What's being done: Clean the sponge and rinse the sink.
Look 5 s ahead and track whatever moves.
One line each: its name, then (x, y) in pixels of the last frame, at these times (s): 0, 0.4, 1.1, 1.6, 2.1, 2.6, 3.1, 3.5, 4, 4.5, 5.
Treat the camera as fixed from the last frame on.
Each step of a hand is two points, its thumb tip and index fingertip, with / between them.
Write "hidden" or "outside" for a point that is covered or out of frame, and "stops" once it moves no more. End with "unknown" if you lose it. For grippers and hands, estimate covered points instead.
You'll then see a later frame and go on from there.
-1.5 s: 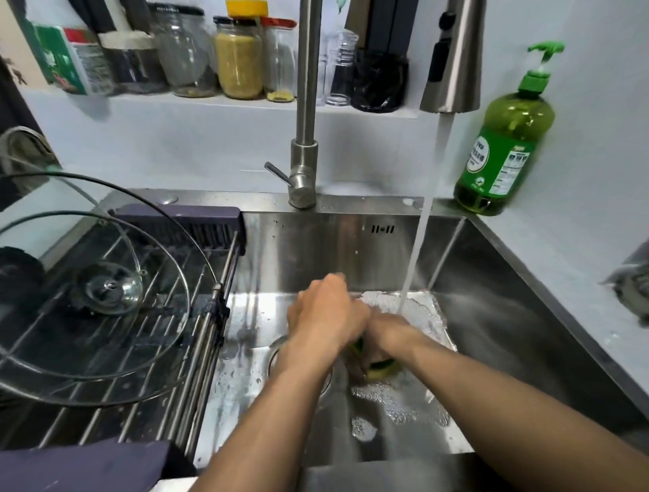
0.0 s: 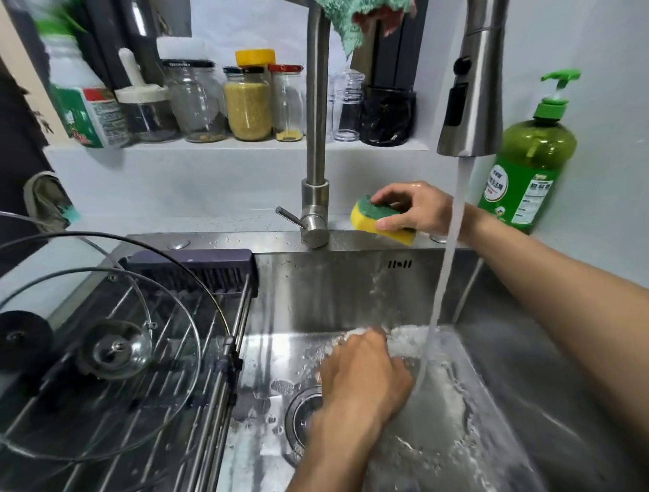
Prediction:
yellow and green sponge: (381, 220) (355, 234) stops
steel pull-out faucet spray head: (475, 96) (475, 96) (466, 98) (452, 162) (483, 185) (483, 235) (500, 259) (507, 309) (308, 402) (212, 329) (254, 257)
left hand: (398, 352)/(383, 339) (395, 359)/(388, 346) (405, 368)/(394, 346) (398, 365)/(391, 346) (391, 365)/(387, 344) (382, 361)/(377, 341) (376, 344)/(370, 314) (385, 352)/(379, 332) (147, 478)/(163, 458) (141, 473)/(141, 473) (134, 479)/(138, 482)
right hand: (378, 226)/(371, 205) (355, 238)/(350, 222) (468, 62)/(468, 75) (440, 165)/(459, 149) (468, 192)/(482, 173) (473, 242)/(483, 219) (492, 269)/(504, 253) (490, 319)/(507, 305) (291, 417)/(319, 379) (195, 326)/(211, 335) (243, 253)/(251, 245)

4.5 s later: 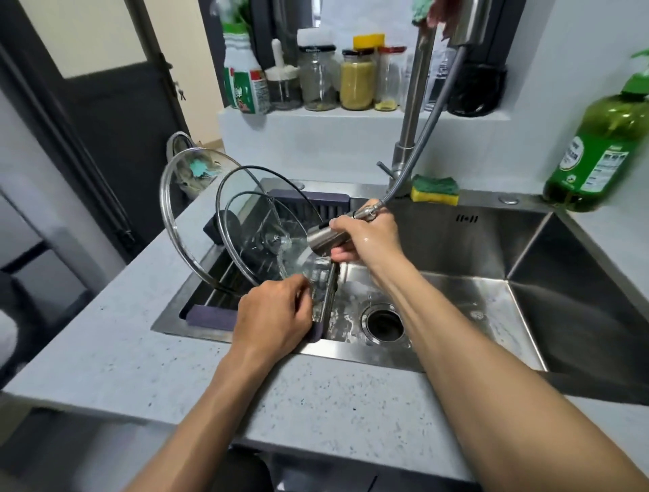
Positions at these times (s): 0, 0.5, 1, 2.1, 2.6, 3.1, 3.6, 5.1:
steel pull-out faucet spray head: (338, 231) (363, 198) (348, 187) (528, 251) (486, 270) (430, 238) (452, 120) (423, 94)
left hand: (308, 289)/(305, 293) (307, 288)/(305, 295) (308, 287)/(306, 295) (313, 290)/(311, 285) (312, 289)/(309, 290) (312, 296)/(311, 293) (316, 298)/(314, 293) (380, 162)/(389, 171)
right hand: (333, 225)/(339, 233) (354, 191)/(360, 186) (341, 181)/(348, 178) (520, 251)/(531, 251) (479, 269)/(497, 272) (423, 225)/(427, 232) (440, 81)/(442, 94) (395, 316)/(395, 309)

